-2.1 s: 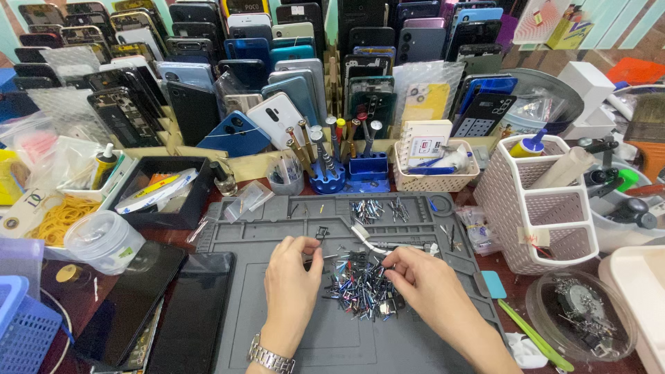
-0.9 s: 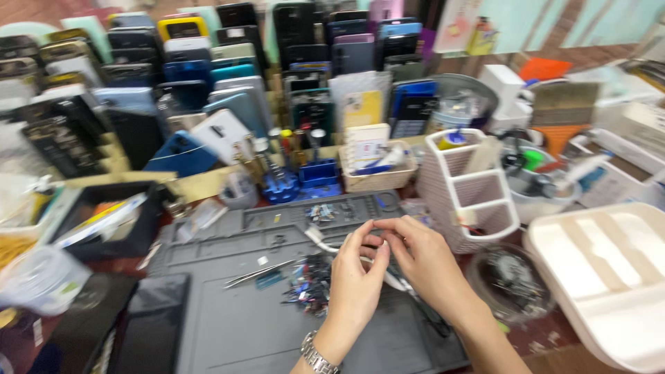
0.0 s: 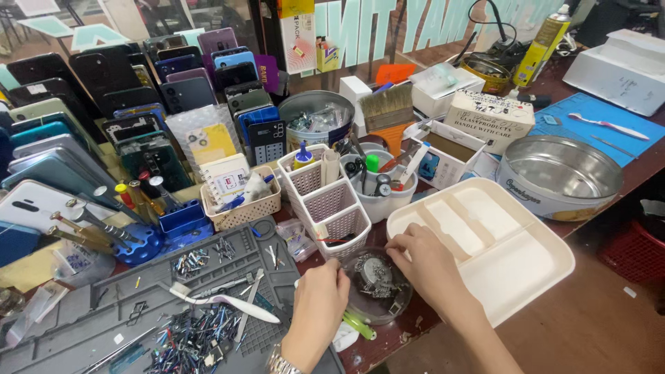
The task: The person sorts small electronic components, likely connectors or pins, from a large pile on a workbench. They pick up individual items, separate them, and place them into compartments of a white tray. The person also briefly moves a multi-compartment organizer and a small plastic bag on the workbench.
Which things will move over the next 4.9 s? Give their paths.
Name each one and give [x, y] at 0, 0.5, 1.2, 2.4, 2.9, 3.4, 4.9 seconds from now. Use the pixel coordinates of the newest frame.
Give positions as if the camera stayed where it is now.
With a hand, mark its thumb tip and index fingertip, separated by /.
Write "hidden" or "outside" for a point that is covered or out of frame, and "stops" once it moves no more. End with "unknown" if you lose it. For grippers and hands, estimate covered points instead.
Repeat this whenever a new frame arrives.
white compartment tray: [488, 249] [488, 249] [438, 255] [416, 288] [385, 317] [395, 314] [389, 313]
clear round dish of metal parts: [374, 285] [412, 268] [526, 240] [491, 208] stops
left hand: [343, 270]/[337, 276] [380, 247]/[375, 249] [472, 253]/[478, 250] [432, 313]/[441, 297] [371, 344]/[384, 334] [405, 324]/[404, 326] [302, 255]/[301, 251]
right hand: [390, 252]/[392, 249] [430, 237]/[429, 234] [575, 232]/[574, 231] [489, 228]/[493, 219] [430, 270]/[430, 249] [436, 244]/[430, 226] [429, 244]/[427, 218]

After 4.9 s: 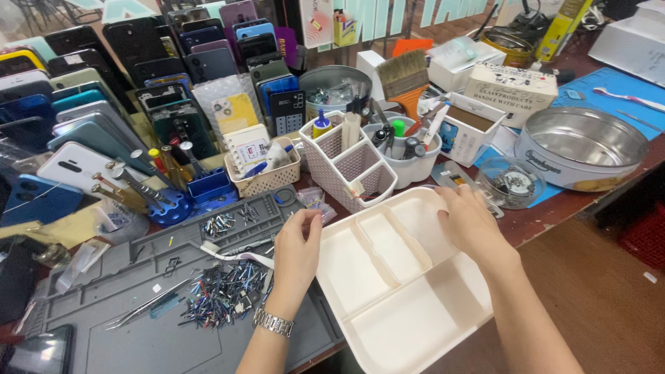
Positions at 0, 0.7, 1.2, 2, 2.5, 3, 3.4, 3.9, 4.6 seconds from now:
white compartment tray: [400, 278] [393, 257] stops
small dark pin-like component: hidden hidden hidden [223, 252] [223, 243] [310, 232] [380, 224] [368, 220] [367, 215]
left hand: [318, 218]/[316, 215] [195, 261]/[198, 262] [199, 269]/[201, 265] [202, 245]/[207, 241] [214, 251]/[218, 249] [248, 236]/[254, 231] [366, 225]/[364, 224] [358, 226]/[360, 223] [225, 260]/[225, 255]
right hand: [440, 213]/[439, 188] [264, 301]/[256, 278] [220, 275]/[222, 265] [227, 237]/[226, 240] [224, 239]/[218, 229] [252, 236]/[254, 229] [381, 211]/[384, 209] [382, 206]/[383, 207] [258, 269]/[258, 261]

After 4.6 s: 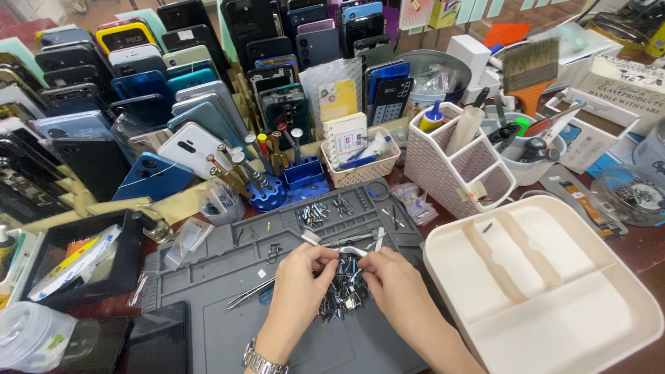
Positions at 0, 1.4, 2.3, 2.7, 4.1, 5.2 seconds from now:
white toothbrush: [348, 249] [463, 140] [452, 156] stops
left hand: [335, 262]/[333, 256] [460, 171]/[458, 168] [340, 284]/[335, 270] [325, 279]/[323, 272] [320, 271]/[318, 265] [402, 248]/[391, 253]
right hand: [367, 275]/[366, 266] [467, 166]/[469, 150] [348, 281]/[345, 270] [354, 271]/[349, 262] [333, 276]/[336, 267] [433, 256]/[435, 255]

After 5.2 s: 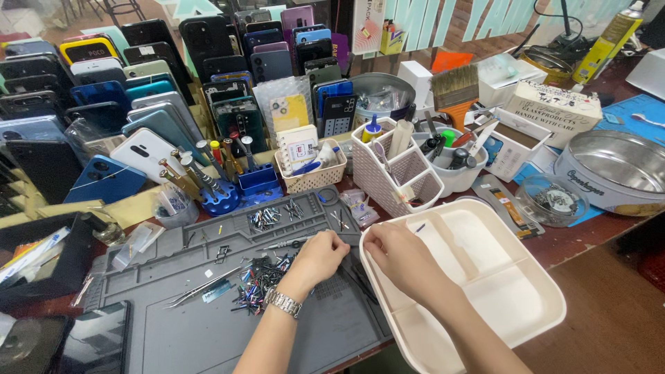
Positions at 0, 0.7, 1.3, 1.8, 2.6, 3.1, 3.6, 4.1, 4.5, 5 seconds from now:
white perforated multi-compartment organizer: [395, 169] [395, 169] [395, 169] [396, 166] [420, 137] [537, 176] [577, 187] [588, 171] [594, 159] [569, 157]
black tweezers: [359, 278] [295, 148] hidden hidden hidden hidden hidden hidden hidden hidden
left hand: [348, 244]/[339, 250] [272, 174]/[274, 172] [369, 192]/[363, 184] [396, 179]/[362, 160] [411, 145]/[390, 126] [532, 177]/[486, 145] [536, 197]/[522, 166] [540, 184]/[542, 171] [541, 168]/[547, 157] [526, 177]/[530, 157]
right hand: [368, 247]/[371, 246] [312, 158]/[308, 148] [408, 174]/[416, 179] [434, 183]/[442, 180] [466, 151]/[465, 146] [602, 195]/[594, 189] [654, 209]/[644, 205] [647, 193]/[639, 194] [634, 187]/[629, 189] [599, 181]/[610, 182]

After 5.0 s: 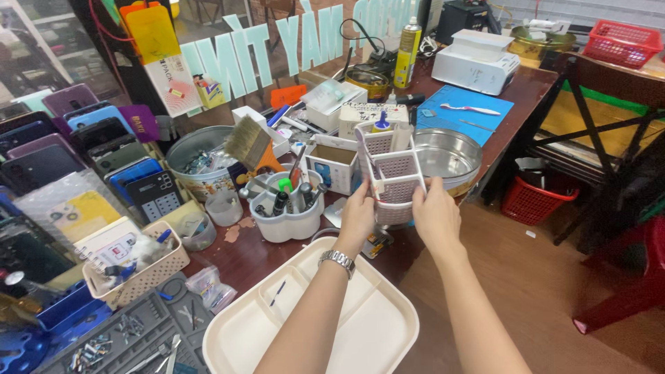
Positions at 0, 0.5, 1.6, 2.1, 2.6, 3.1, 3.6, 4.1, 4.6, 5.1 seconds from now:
white compartment tray: [312, 317] [312, 317] [312, 317] [312, 317] [318, 337] [260, 308] [278, 301] [285, 308] [258, 314] [267, 309]
round white tool caddy: [288, 208] [288, 208] [283, 211] [284, 197] [280, 190] stops
small clear plastic bag of parts: [211, 289] [211, 289] [211, 289] [211, 289] [211, 289] hidden hidden hidden [198, 280] [156, 268]
left hand: [369, 200]/[369, 178] [308, 211]/[313, 219] [245, 200]/[242, 193] [258, 209]/[265, 196] [262, 294]/[265, 286] [201, 264]/[203, 260] [183, 289]/[178, 274] [186, 289]/[190, 274] [199, 288]/[198, 266] [155, 273]/[154, 261]
right hand: [419, 188]/[429, 185] [364, 189]/[380, 174] [310, 212]/[317, 200] [312, 198]/[323, 183] [360, 258]/[360, 248] [343, 246]/[339, 236] [353, 246]/[351, 241] [246, 296]/[251, 285] [197, 346]/[192, 314] [194, 356]/[194, 317]

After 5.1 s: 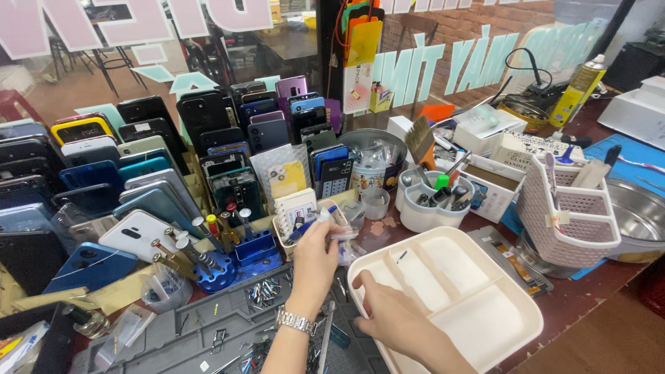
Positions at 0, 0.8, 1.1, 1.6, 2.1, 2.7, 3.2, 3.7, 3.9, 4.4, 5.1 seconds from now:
small clear plastic bag of parts: [341, 237] [371, 223] [411, 232] [501, 287] [493, 302] stops
left hand: [336, 241]/[338, 231] [361, 237]/[354, 224] [398, 240]/[396, 228] [467, 269]/[465, 264] [447, 272]/[444, 275] [297, 301]/[302, 295] [246, 325]/[248, 328] [254, 286]/[251, 286] [255, 288]/[252, 286] [254, 286]/[252, 284] [250, 288]/[266, 270]
right hand: [357, 321]/[358, 288] [383, 221]/[381, 206] [429, 235]/[426, 207] [515, 279]/[514, 267] [490, 274]/[492, 258] [326, 320]/[322, 310] [279, 334]/[281, 325] [271, 282]/[278, 275] [267, 285]/[278, 275] [273, 280]/[277, 273] [276, 280]/[268, 272]

